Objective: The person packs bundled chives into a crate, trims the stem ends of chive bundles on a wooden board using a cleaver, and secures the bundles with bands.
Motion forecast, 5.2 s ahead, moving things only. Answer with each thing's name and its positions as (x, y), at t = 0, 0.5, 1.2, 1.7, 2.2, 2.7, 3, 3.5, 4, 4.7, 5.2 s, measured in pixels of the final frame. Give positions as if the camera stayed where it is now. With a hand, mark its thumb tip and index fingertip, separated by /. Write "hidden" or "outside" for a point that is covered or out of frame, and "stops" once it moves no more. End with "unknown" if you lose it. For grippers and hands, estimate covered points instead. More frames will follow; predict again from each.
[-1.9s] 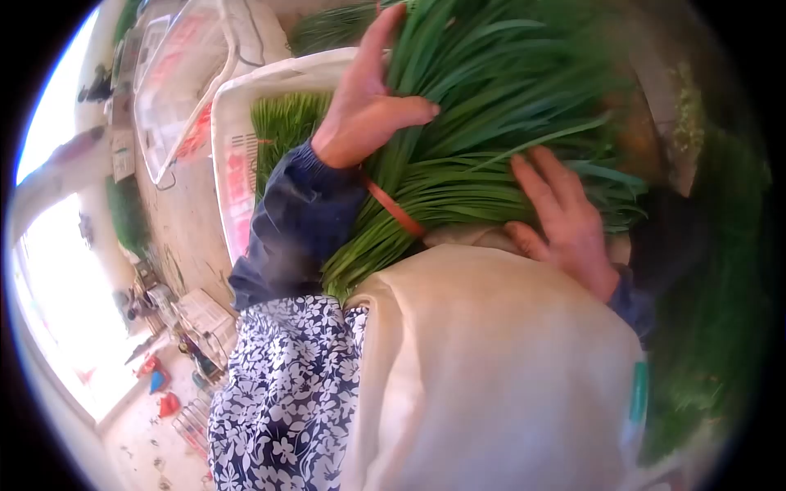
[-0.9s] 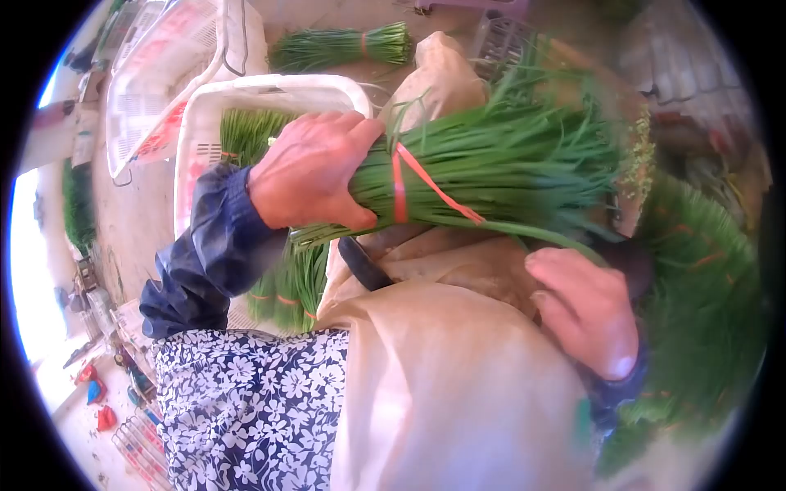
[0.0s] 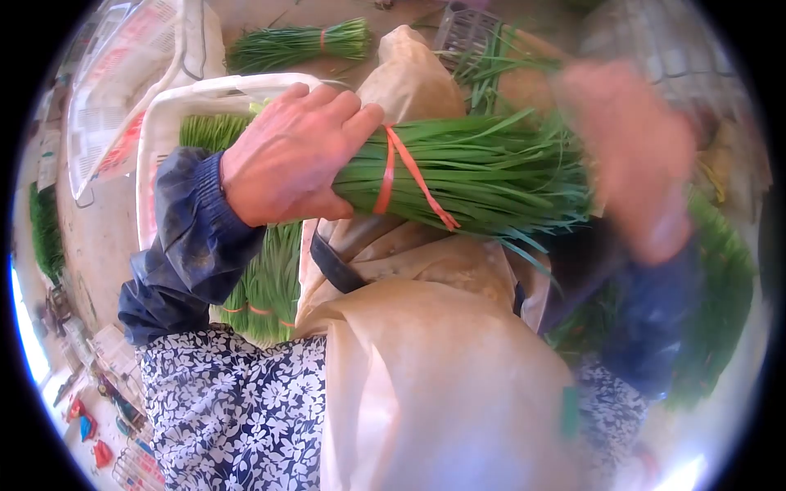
banded chive bundle: (442, 169) (485, 181) (528, 205) (525, 217) (524, 214) (480, 203) (513, 205) (510, 204) (424, 189) (548, 93) (579, 119)
left hand: (339, 196)/(386, 106) (388, 226)/(442, 136) (426, 268)/(414, 230) (415, 252)/(406, 249) (412, 268)/(459, 191) (355, 250)/(394, 213) (358, 249)/(397, 216) (377, 258)/(416, 223) (335, 230)/(336, 155) (529, 139)/(503, 89) (569, 121)/(532, 65)
right hand: (582, 122)/(565, 91) (477, 227)/(501, 228) (454, 303)/(457, 295) (440, 318)/(451, 308) (545, 330)/(558, 300) (621, 222)/(602, 219) (604, 206)/(579, 219) (585, 223)/(587, 219) (434, 235)/(401, 148) (565, 218)/(615, 144) (676, 85)/(677, 63)

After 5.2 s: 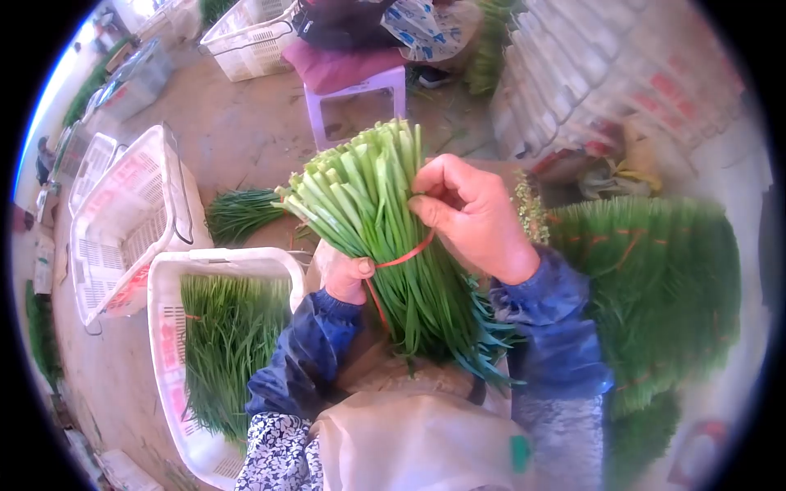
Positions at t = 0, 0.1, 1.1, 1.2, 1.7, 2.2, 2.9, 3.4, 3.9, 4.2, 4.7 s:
banded chive bundle: (395, 245) (399, 245) (296, 306) (313, 326) (323, 331) (329, 326) (333, 326) (331, 324) (331, 325) (333, 325) (341, 333)
left hand: (405, 244)/(391, 210) (410, 241)/(394, 207) (253, 284)/(293, 245) (279, 299)/(293, 264) (335, 359)/(296, 276) (333, 362)/(301, 275) (330, 374)/(290, 287) (336, 370)/(292, 291) (335, 371)/(289, 294) (333, 370)/(310, 298) (335, 371)/(291, 307)
right hand: (414, 205)/(413, 189) (443, 184)/(441, 174) (385, 327)/(377, 333) (384, 337)/(380, 343) (466, 280)/(462, 268) (383, 306)/(381, 298) (376, 371)/(376, 362) (434, 325)/(436, 328) (423, 322)/(434, 316) (383, 347)/(389, 335) (377, 320)/(383, 317)

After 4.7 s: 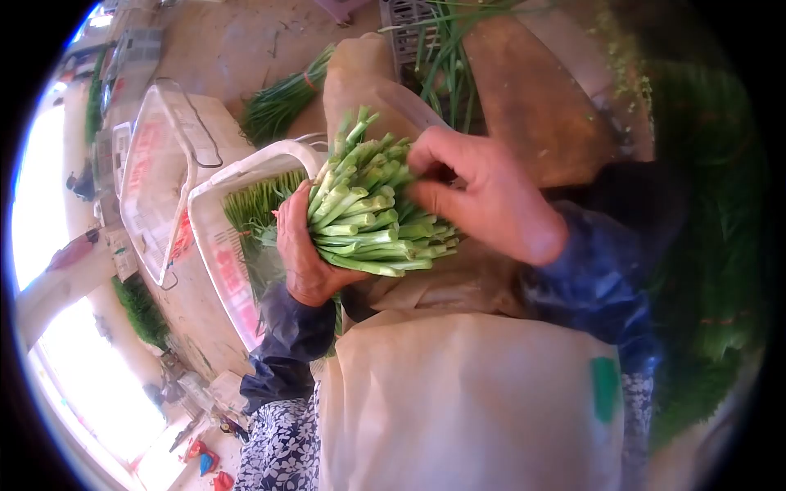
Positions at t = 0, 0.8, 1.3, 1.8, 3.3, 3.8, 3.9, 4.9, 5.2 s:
banded chive bundle: (368, 209) (355, 211) (358, 206) (383, 171) (471, 40) (437, 49) (437, 44) (172, 10) (201, 91)
steel cleaver: (574, 55) (574, 55) (574, 55) (574, 55) (582, 22) (556, 33) (553, 21) hidden hidden
left hand: (384, 256)/(295, 188) (369, 259)/(321, 169) (368, 248)/(314, 158) (401, 226)/(368, 120) (536, 73)/(542, 17) (530, 78)/(537, 29) (525, 80)/(529, 28) (105, 146)/(58, 135) (238, 292)/(239, 293)
right hand: (413, 183)/(423, 175) (406, 185)/(396, 160) (365, 169)/(353, 146) (476, 123)/(411, 121) (598, 71)/(599, 87) (564, 64)/(566, 78) (567, 65)/(569, 79) (201, 80)/(167, 6) (178, 141)/(129, 120)

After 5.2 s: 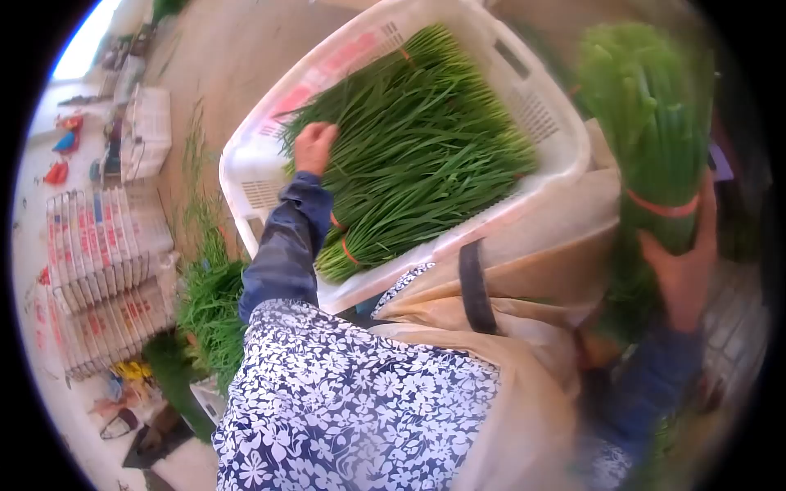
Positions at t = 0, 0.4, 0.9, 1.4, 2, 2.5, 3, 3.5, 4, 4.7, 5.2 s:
banded chive bundle: (657, 178) (595, 107) (352, 112) (329, 133) (343, 117) (366, 98) stops
left hand: (328, 131)/(323, 128) (319, 166)/(315, 168) (336, 185)/(329, 179) (328, 176)/(320, 170) (317, 136)/(311, 127) (324, 147)/(320, 144) (334, 102)/(333, 86) (415, 81)/(416, 55) (425, 69)/(418, 47) (364, 113)/(338, 77) (401, 137)/(390, 99)
right hand: (655, 232)/(697, 157) (602, 135)/(559, 30) (343, 95)/(290, 94) (329, 148)/(309, 143) (342, 158)/(325, 148) (339, 147)/(327, 115) (367, 103)/(368, 87) (430, 64)/(434, 45) (443, 42)/(446, 32) (647, 116)/(645, 88) (699, 199)/(699, 180)

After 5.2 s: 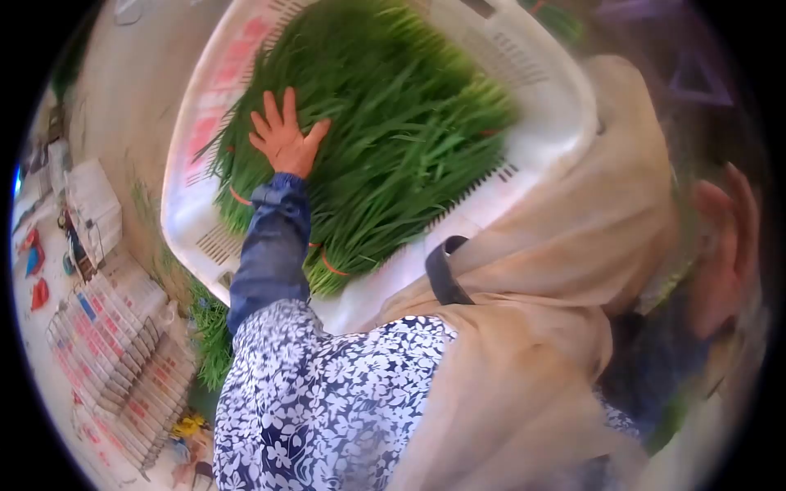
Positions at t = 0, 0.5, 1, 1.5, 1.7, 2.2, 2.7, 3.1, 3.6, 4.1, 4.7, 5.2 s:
banded chive bundle: hidden hidden hidden (555, 347) (560, 357) (601, 409) (691, 359) (684, 334) (694, 290) (692, 275) (669, 257) (655, 254)
steel cleaver: hidden (672, 271) (672, 271) (672, 271) (672, 271) (672, 271) (672, 271) (672, 271) (659, 291) (669, 309) (679, 356) (697, 333)
left hand: (327, 131)/(296, 95) (492, 150)/(501, 109) (525, 127)/(528, 82) (494, 88)/(481, 41) (482, 70)/(468, 26) (656, 65)/(651, 41) (671, 460)/(685, 464) (705, 333)/(738, 312) (687, 307)/(715, 284) (695, 305)/(708, 277) (656, 300)/(695, 293) (650, 311)/(682, 304)
right hand: (728, 212)/(727, 175) (646, 406)/(655, 404) (580, 353)/(582, 357) (523, 358)/(535, 363) (535, 373)/(551, 371) (593, 429)/(615, 422) (677, 370)/(709, 369) (670, 372)/(684, 363) (643, 343)/(653, 332) (647, 351)/(662, 345) (673, 380)/(668, 378) (678, 375)/(677, 370)

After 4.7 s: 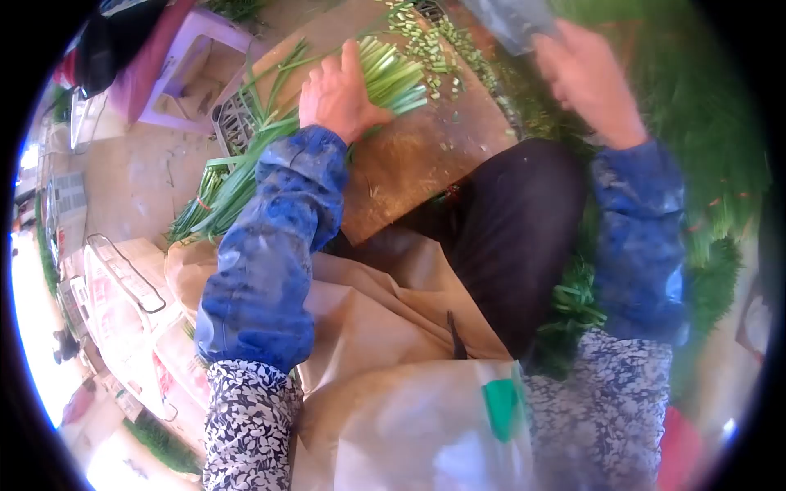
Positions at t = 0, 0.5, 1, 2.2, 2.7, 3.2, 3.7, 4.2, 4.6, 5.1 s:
banded chive bundle: (301, 129) (301, 154) (325, 150) (314, 139) (324, 139) (321, 136) (316, 131) (311, 136) (311, 130) (329, 126)
steel cleaver: (510, 21) outside (530, 38) (451, 76) (443, 69) (441, 65) (435, 66) (478, 73) (425, 62) (415, 45)
left hand: (386, 114)/(353, 43) (390, 132)/(363, 73) (307, 79)/(255, 63) (410, 140)/(385, 73) (407, 132)/(395, 83) (399, 125)/(392, 90) (408, 140)/(397, 83) (416, 140)/(394, 86) (403, 132)/(386, 77) (369, 135)/(360, 66)
right hand: (533, 40)/(537, 55) (481, 44)/(483, 42) (538, 82)/(529, 85) (477, 143)/(493, 142) (468, 119)/(483, 124) (443, 111)/(449, 115) (470, 113)/(480, 118) (493, 110)/(494, 109) (442, 110)/(450, 113) (450, 101)/(455, 103)

